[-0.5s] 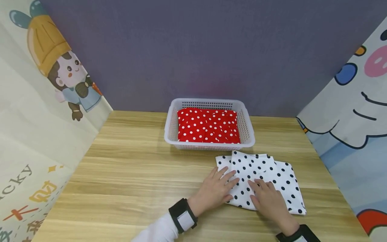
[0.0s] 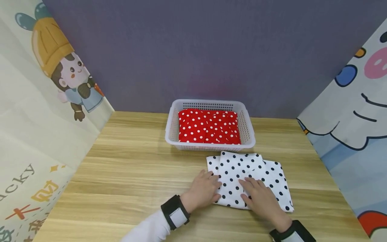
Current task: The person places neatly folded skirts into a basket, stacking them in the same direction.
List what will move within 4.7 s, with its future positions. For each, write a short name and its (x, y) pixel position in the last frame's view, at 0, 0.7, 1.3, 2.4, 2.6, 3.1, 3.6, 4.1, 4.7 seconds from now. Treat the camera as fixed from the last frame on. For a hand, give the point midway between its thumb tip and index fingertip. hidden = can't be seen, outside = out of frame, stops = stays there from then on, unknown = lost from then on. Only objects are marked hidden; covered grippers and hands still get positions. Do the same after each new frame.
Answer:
folded white skirt with black polka dots: (249, 182) (228, 182) (212, 181) (205, 179) stops
left hand: (223, 192) (202, 192) (187, 190) (182, 183) (183, 176) (179, 168) (177, 173) stops
right hand: (243, 189) (258, 183) (241, 183) (234, 179) (235, 177) (237, 170) (239, 172) stops

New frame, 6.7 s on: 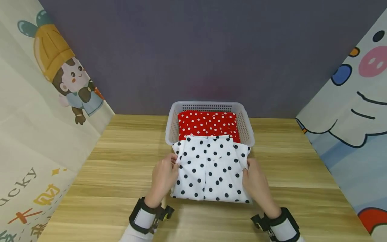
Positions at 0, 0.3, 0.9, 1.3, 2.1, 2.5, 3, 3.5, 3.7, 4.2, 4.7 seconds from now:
folded white skirt with black polka dots: (211, 169) (211, 158) (211, 138) (211, 123) (209, 121) (209, 124) (208, 126) stops
left hand: (179, 162) (179, 152) (180, 131) (181, 116) (181, 117) (182, 118) (183, 120) (184, 120) (184, 122) (184, 125) (188, 123)
right hand: (248, 167) (247, 155) (245, 133) (246, 117) (239, 113) (239, 114) (236, 117) (238, 120) (236, 125) (234, 124) (233, 125)

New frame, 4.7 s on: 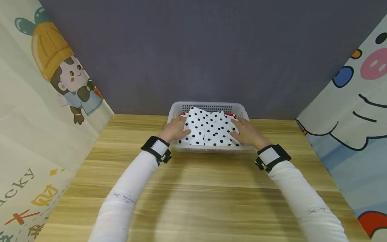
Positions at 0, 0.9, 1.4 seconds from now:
left hand: (189, 123) (192, 136) (192, 141)
right hand: (234, 125) (233, 136) (233, 140)

